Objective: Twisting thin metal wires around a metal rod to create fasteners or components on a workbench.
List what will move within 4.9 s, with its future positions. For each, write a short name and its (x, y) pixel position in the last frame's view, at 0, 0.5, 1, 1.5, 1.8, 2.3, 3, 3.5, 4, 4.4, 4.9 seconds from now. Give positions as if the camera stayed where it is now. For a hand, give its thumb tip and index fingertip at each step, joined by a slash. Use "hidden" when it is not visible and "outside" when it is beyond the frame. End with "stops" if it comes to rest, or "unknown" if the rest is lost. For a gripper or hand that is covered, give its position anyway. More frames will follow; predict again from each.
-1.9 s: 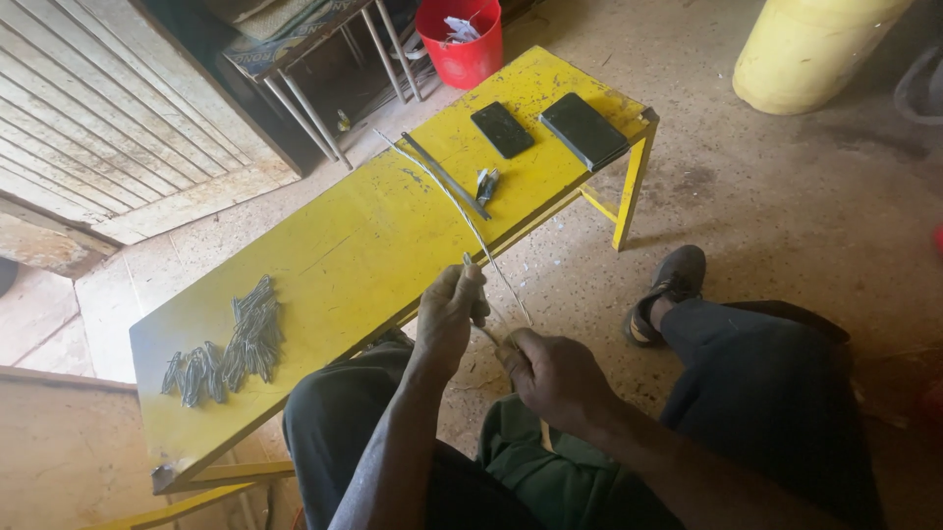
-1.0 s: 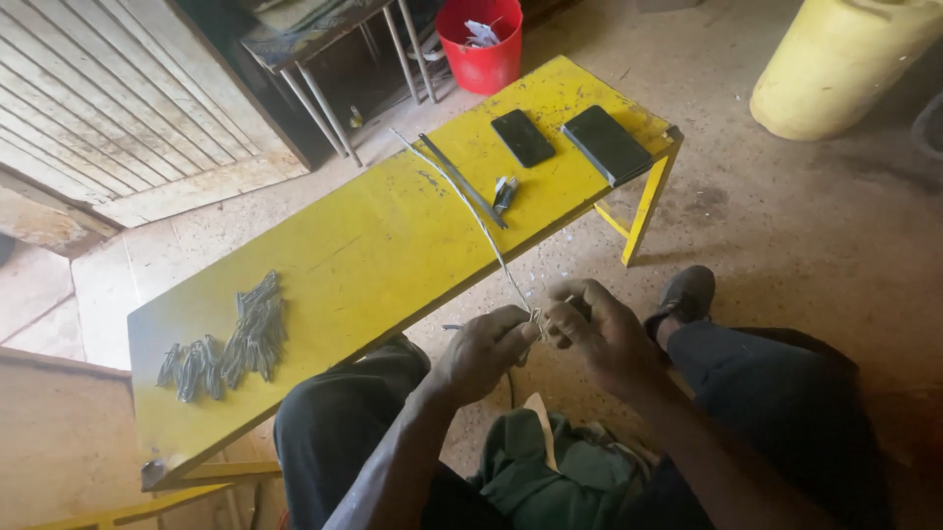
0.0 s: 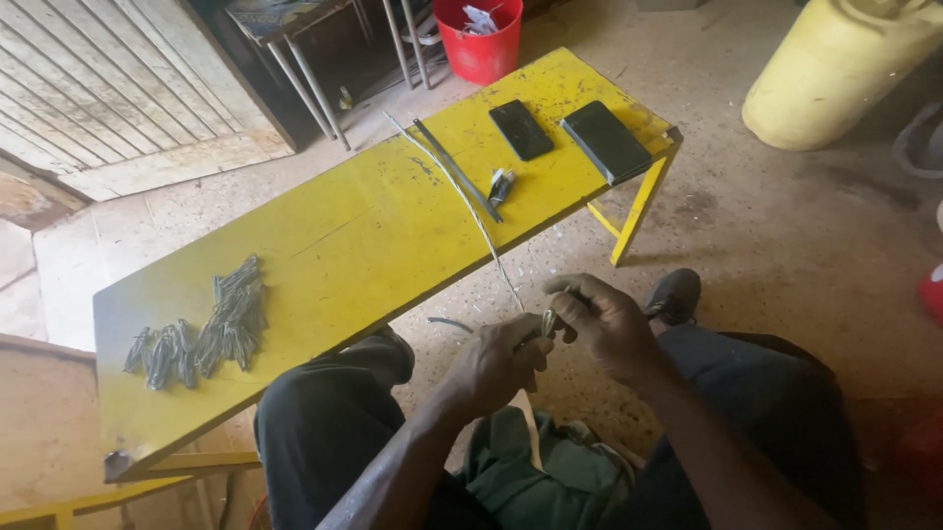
small coiled wire bundle: (550, 324) (554, 327) (563, 330) (554, 338) (558, 360) (565, 351) (537, 297) (543, 309) (528, 328) (320, 280) (301, 286)
left hand: (554, 347)/(559, 352) (544, 351)/(552, 372) (553, 347)/(557, 353) (550, 348)/(551, 354) (555, 340)/(570, 364) (566, 339)/(575, 336) (537, 300)/(545, 291) (545, 304)/(557, 291) (532, 311)/(551, 299) (344, 263)/(340, 263) (333, 271)/(333, 272)
right hand: (561, 296)/(552, 296) (565, 297)/(554, 301) (565, 303)/(566, 312) (558, 310)/(565, 325) (557, 308)/(558, 327) (562, 299)/(571, 318) (549, 298)/(550, 302) (557, 307)/(523, 323) (541, 317)/(521, 311) (543, 312)/(545, 320) (531, 292)/(540, 288)

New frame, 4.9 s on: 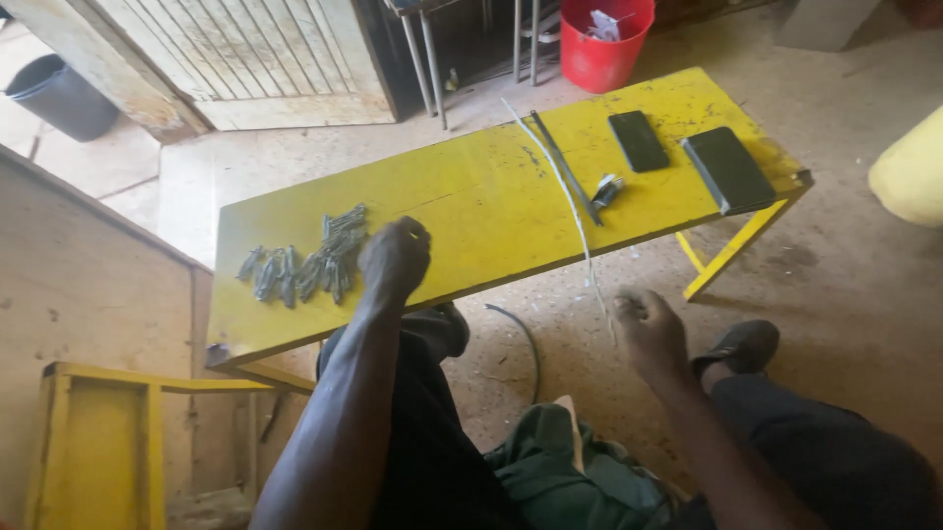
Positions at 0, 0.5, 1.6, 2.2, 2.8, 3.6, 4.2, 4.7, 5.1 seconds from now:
long twisted multi-strand wire: (581, 230) (565, 269) (598, 301) (574, 307) (594, 301) (585, 302) (561, 315) stops
left hand: (427, 236)/(426, 237) (576, 288)/(570, 312) (565, 257)/(568, 246) (495, 215)/(508, 199) (489, 207)/(495, 202) (481, 206)/(495, 205) (483, 207)/(497, 206) (486, 210)/(491, 208) (474, 205)/(488, 203)
right hand: (612, 300)/(619, 299) (582, 340)/(579, 341) (607, 336)/(600, 336) (596, 341)/(594, 336) (612, 332)/(619, 334) (602, 319)/(601, 343) (582, 327)/(571, 365) (581, 324)/(571, 354) (578, 322)/(573, 350)

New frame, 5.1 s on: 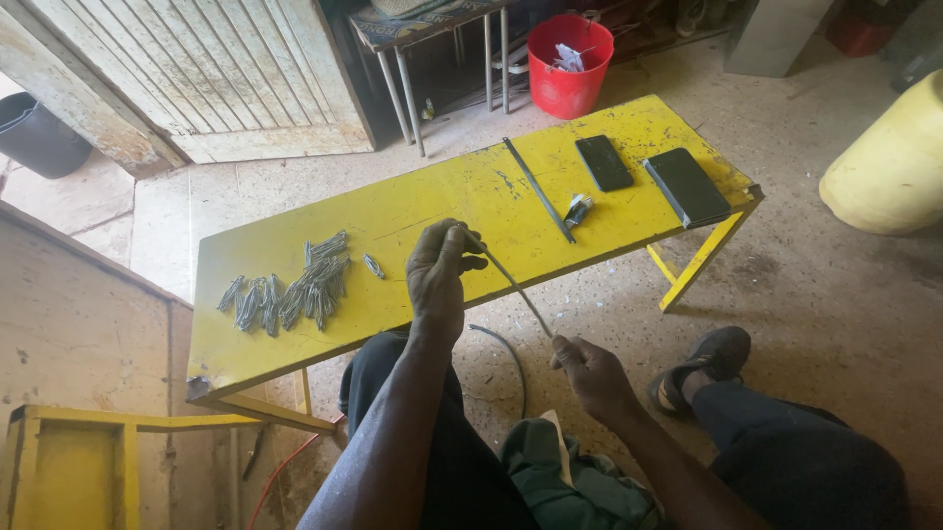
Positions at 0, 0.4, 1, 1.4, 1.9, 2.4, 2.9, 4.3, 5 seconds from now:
long twisted multi-strand wire: (542, 322) (536, 335) (537, 334) (555, 321) (516, 320) (514, 313) (522, 290) (475, 283) (466, 248)
thin single wire strand: hidden hidden hidden hidden hidden (427, 217) (427, 251) (371, 241) (395, 215)
left hand: (453, 228)/(467, 226) (448, 232)/(462, 231) (457, 239)/(482, 241) (463, 236)/(485, 244) (390, 226)/(419, 229) (460, 234)/(501, 246) (485, 244)/(512, 266) (391, 227)/(419, 235) (428, 225)/(454, 236)
right hand: (558, 336)/(555, 365) (562, 337)/(560, 389) (555, 336)/(551, 375) (568, 329)/(565, 363) (553, 347)/(557, 366) (558, 343)/(549, 375) (571, 342)/(576, 362) (583, 328)/(580, 359) (558, 350)/(553, 368)

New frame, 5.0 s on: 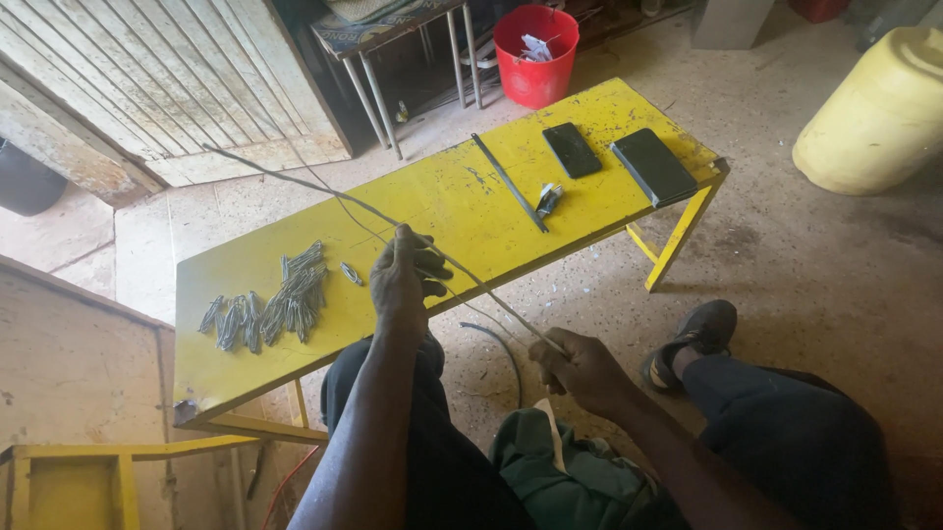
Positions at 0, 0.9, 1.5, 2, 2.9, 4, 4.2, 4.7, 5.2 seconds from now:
long twisted multi-strand wire: (435, 250) (546, 231) (561, 230) stops
thin single wire strand: (361, 224) (429, 240) (457, 238) (489, 249) (538, 274) (639, 390) (649, 384) (592, 348) (576, 337)
left hand: (395, 231)/(424, 239) (437, 247)/(458, 256) (468, 251)/(481, 243) (514, 261)/(524, 259) (471, 287)/(486, 281) (478, 261)/(491, 247) (492, 265)/(519, 244) (506, 273)/(526, 270) (500, 250)/(512, 249)
right hand: (535, 343)/(534, 360) (596, 298)/(581, 312) (593, 296)/(616, 290) (578, 300)/(569, 295) (672, 285)/(672, 263) (546, 328)/(534, 315) (571, 323)/(558, 317) (572, 328)/(547, 334) (556, 320)/(542, 321)

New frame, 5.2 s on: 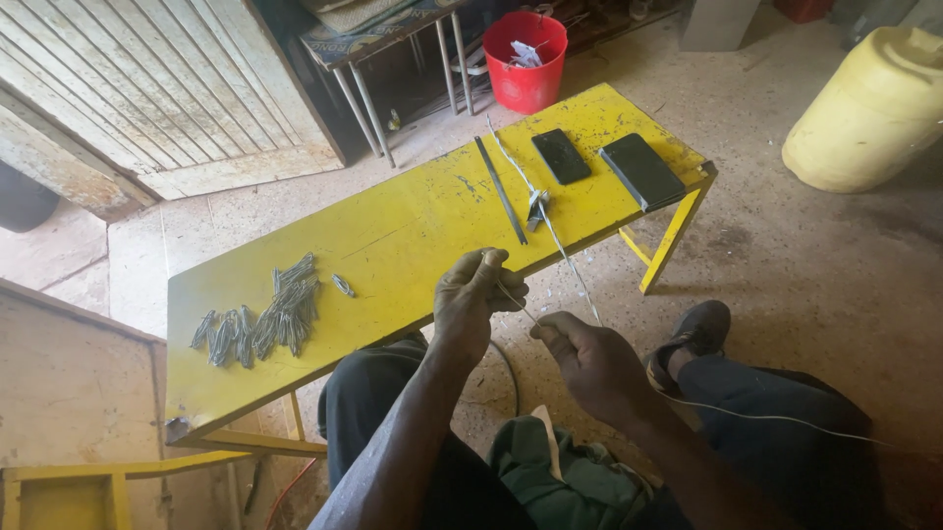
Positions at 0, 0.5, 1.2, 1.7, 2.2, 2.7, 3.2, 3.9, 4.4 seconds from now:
thin single wire strand: (567, 343) (557, 330) (544, 308) (562, 303) (560, 295) (525, 293) (512, 310) (525, 296) (523, 247)
left hand: (489, 257)/(501, 256) (512, 278)/(534, 267) (478, 259)/(492, 247) (521, 308)/(527, 303) (514, 281)/(528, 283) (499, 277)/(542, 267) (502, 304)/(534, 294) (477, 260)/(499, 262) outside/(564, 524)
right hand: (547, 327)/(533, 328) (563, 329)/(547, 335) (575, 310)/(571, 311) (595, 305)/(604, 308) (578, 312)/(583, 317) (546, 340)/(540, 337) (543, 356)/(526, 379) (573, 320)/(564, 320) (579, 304)/(575, 299)

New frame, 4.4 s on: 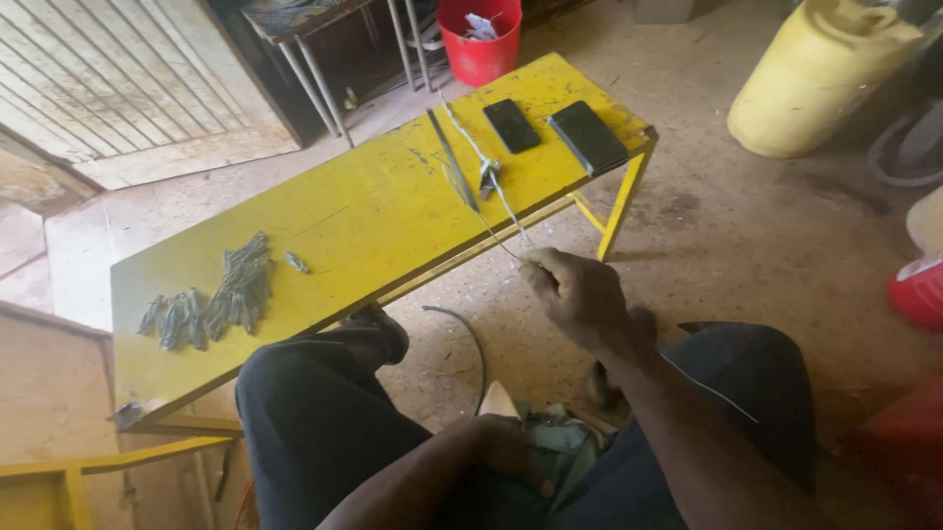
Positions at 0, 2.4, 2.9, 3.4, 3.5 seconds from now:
thin single wire strand: (474, 209) (582, 172) (567, 121) (597, 160) (613, 162)
right hand: (529, 262)/(527, 259) (600, 205)/(594, 198) (608, 189)/(603, 182) (626, 205)/(628, 198) (634, 204)/(636, 198)

